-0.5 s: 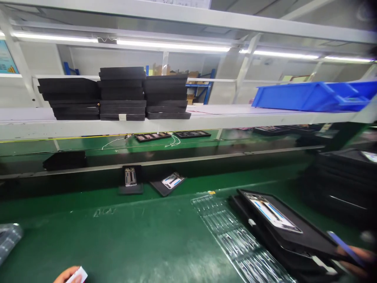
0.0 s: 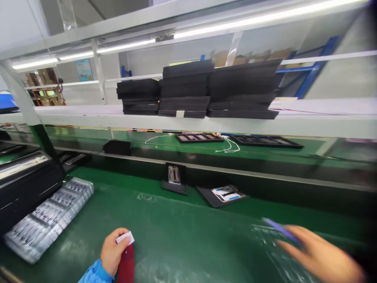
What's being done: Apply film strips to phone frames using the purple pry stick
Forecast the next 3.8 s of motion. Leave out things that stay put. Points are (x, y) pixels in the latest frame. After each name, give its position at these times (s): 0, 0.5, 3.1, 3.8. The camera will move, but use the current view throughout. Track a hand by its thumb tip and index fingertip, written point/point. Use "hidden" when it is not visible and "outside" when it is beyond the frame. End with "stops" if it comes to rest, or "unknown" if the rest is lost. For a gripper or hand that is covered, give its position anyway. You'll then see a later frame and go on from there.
purple pry stick: hidden (181, 187) hidden (171, 233)
red film strip sheet: (126, 259) (129, 244) outside (120, 257)
black tray with phone frame: (174, 177) (177, 177) (179, 267) (179, 267)
left hand: (132, 234)/(131, 234) (131, 236)/(130, 234) (161, 279)/(159, 273) (123, 222)/(121, 216)

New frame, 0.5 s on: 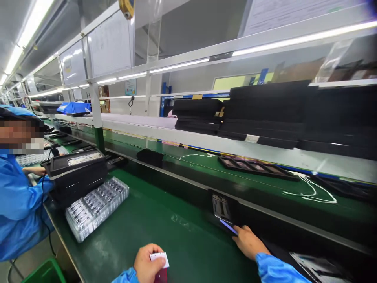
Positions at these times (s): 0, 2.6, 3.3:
purple pry stick: (229, 226) hidden outside
red film strip sheet: (161, 270) outside (149, 282)
black tray with phone frame: (224, 211) outside outside
left hand: (165, 262)/(163, 259) outside (155, 241)/(152, 233)

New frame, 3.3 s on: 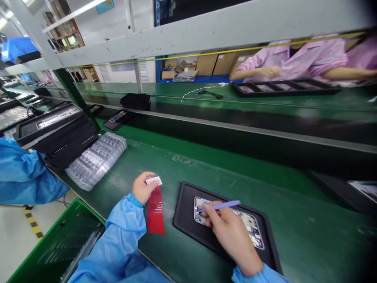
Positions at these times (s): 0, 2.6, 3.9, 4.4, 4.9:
purple pry stick: (220, 206) outside (280, 264) outside outside
red film strip sheet: (156, 208) (157, 194) stops
left hand: (158, 181)/(155, 175) outside/(278, 279) (270, 276)/(249, 244) (223, 267)/(227, 264) (218, 246)/(221, 248)
right hand: (205, 203)/(205, 209) (317, 282)/(307, 280) (264, 256)/(253, 243) unknown

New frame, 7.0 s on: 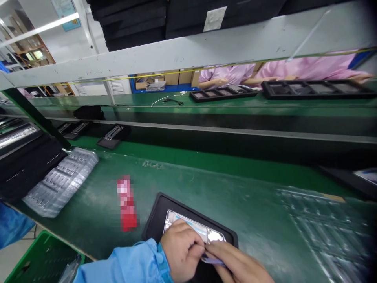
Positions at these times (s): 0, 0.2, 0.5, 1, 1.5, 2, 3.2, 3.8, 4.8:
purple pry stick: hidden (209, 257) (196, 225) (195, 229) (193, 223) (196, 222) (192, 217) (199, 215) hidden
left hand: (203, 249)/(206, 249) (198, 242)/(201, 242) (183, 221)/(185, 212) (183, 224)/(186, 212) (185, 225)/(185, 212) (184, 224)/(183, 213) stops

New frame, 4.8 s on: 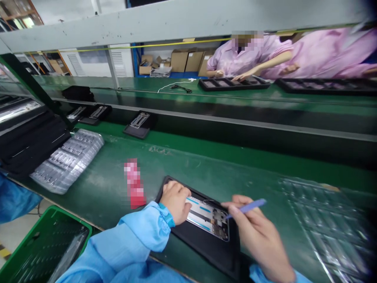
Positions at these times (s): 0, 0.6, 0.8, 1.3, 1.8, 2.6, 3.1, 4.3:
purple pry stick: hidden (229, 208) (224, 208) (230, 209) (229, 212) (199, 247) hidden (163, 224)
red film strip sheet: (134, 184) (134, 184) (134, 184) (134, 184) (134, 184) (134, 184) (134, 184) (137, 225)
black tray with phone frame: (199, 222) (199, 222) (199, 222) (199, 222) (199, 222) (198, 215) (231, 148) (258, 138)
black tray with phone frame: (139, 123) (139, 123) (139, 123) (139, 123) (139, 123) (139, 123) (139, 123) (171, 230)
left hand: (191, 204)/(190, 197) (191, 204)/(191, 197) (191, 205)/(191, 198) (191, 205)/(191, 198) (191, 205)/(191, 198) (179, 197)/(182, 194) (122, 181)/(124, 176) (136, 196)/(133, 199)

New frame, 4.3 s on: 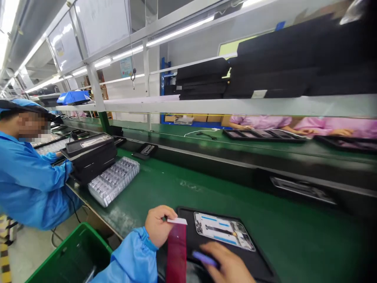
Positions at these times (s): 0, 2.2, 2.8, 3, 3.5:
purple pry stick: (204, 258) (267, 263) (232, 219) (216, 216) (213, 217)
red film strip sheet: (177, 250) (203, 272) (170, 227) (155, 215) (155, 215)
left hand: (176, 218)/(173, 221) (221, 247)/(218, 247) (173, 201)/(170, 197) (155, 191)/(151, 188) (155, 193)/(152, 189)
right hand: (208, 258)/(199, 246) (240, 252)/(234, 253) (219, 219)/(217, 227) (204, 214)/(204, 222) (204, 216)/(204, 224)

